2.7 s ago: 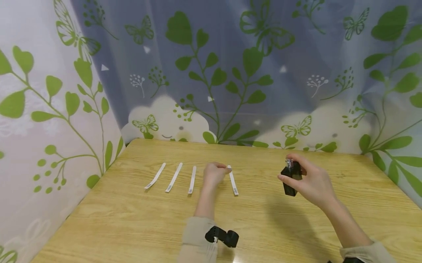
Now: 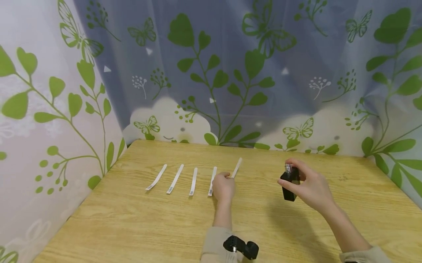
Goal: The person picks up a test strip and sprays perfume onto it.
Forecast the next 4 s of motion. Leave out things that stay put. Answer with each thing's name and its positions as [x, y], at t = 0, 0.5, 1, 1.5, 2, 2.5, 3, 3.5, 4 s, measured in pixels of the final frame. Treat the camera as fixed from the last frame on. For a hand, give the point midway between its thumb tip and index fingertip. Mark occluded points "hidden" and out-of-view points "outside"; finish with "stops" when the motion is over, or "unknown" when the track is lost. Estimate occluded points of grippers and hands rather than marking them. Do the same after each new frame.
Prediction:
white paper test strip: [235, 172] [234, 170] [238, 164] [237, 164] [243, 169] [245, 171] stops
black perfume spray bottle: [290, 183] [290, 182] [292, 181] [292, 175] [294, 172] [294, 172] [294, 174] stops
left hand: [230, 174] [233, 169] [235, 165] [235, 166] [240, 171] stops
right hand: [278, 169] [278, 168] [280, 167] [281, 162] [282, 160] [281, 160] [282, 163] stops

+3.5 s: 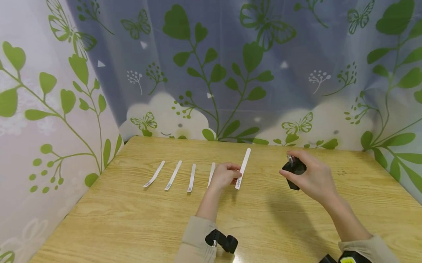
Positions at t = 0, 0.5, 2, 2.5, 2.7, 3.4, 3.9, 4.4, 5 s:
white paper test strip: [243, 169] [244, 168] [240, 169] [240, 168] [240, 168] [239, 167] [243, 168] [244, 171] [239, 176]
black perfume spray bottle: [293, 172] [295, 173] [304, 174] [303, 175] [303, 175] [306, 175] [308, 175] [309, 175] [304, 177]
left hand: [241, 170] [240, 170] [238, 170] [238, 170] [238, 170] [237, 169] [241, 170] [241, 173] [237, 178]
right hand: [280, 161] [282, 161] [290, 160] [289, 163] [289, 163] [292, 160] [295, 160] [297, 161] [293, 164]

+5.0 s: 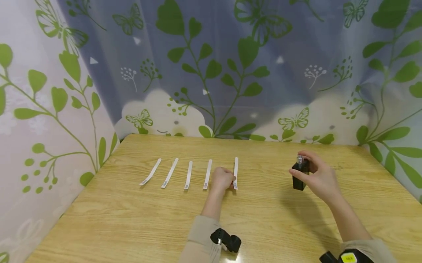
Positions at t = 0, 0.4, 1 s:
right hand: [289, 160] [292, 162] [295, 168]

